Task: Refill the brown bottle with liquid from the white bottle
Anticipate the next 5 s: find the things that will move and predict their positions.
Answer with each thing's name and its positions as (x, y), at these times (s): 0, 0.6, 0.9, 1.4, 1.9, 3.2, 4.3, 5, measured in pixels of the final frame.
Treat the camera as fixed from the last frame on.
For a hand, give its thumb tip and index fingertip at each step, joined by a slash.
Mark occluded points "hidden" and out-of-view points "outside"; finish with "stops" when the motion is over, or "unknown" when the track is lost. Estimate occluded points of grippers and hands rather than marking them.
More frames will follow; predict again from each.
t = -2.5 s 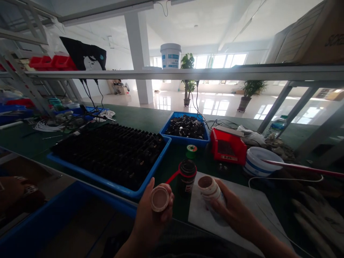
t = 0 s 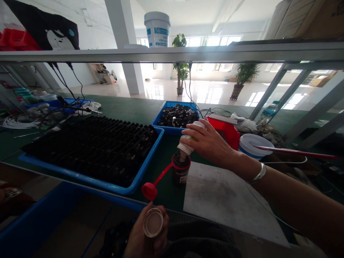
right hand: (191, 142)/(180, 140) (191, 142)/(179, 141) (191, 142)/(179, 142) (191, 142)/(179, 142) (190, 144)/(178, 144) (191, 144)/(177, 147) stops

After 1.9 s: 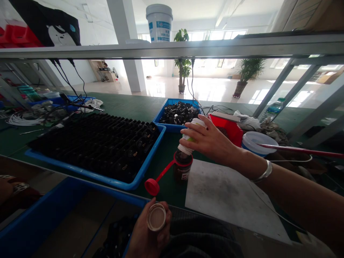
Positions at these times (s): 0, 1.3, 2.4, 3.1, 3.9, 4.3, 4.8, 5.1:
right hand: (193, 141)/(180, 141) (194, 141)/(179, 144) (194, 141)/(178, 145) (194, 141)/(178, 144) (201, 139)/(177, 146) (196, 139)/(177, 145) (193, 140)/(180, 144) (194, 140)/(180, 144)

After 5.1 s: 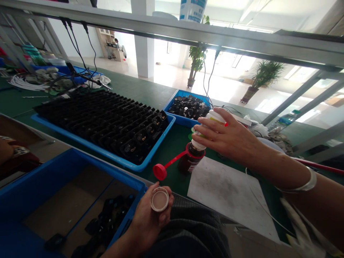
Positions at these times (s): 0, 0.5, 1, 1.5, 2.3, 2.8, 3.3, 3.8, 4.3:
white plastic bottle: (207, 129) (207, 130) (208, 130) (212, 134) (213, 132) (217, 131) (211, 130) (215, 132) (214, 135)
right hand: (210, 135)/(194, 136) (210, 134)/(194, 136) (210, 134)/(194, 136) (211, 138)/(199, 131) (217, 136)/(194, 139) (218, 135)/(201, 136) (214, 134)/(196, 133) (219, 136)/(196, 137) (211, 139)/(201, 130)

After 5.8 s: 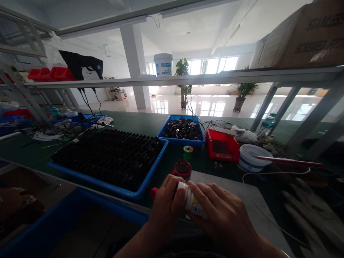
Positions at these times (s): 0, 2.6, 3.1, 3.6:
white plastic bottle: (197, 203) (311, 154) hidden hidden
white screw cap: (182, 194) (316, 147) hidden hidden
red tethered bottle cap: (154, 193) (154, 193) (154, 193) (149, 202)
right hand: (189, 205)/(188, 185) (302, 145)/(318, 148) unknown

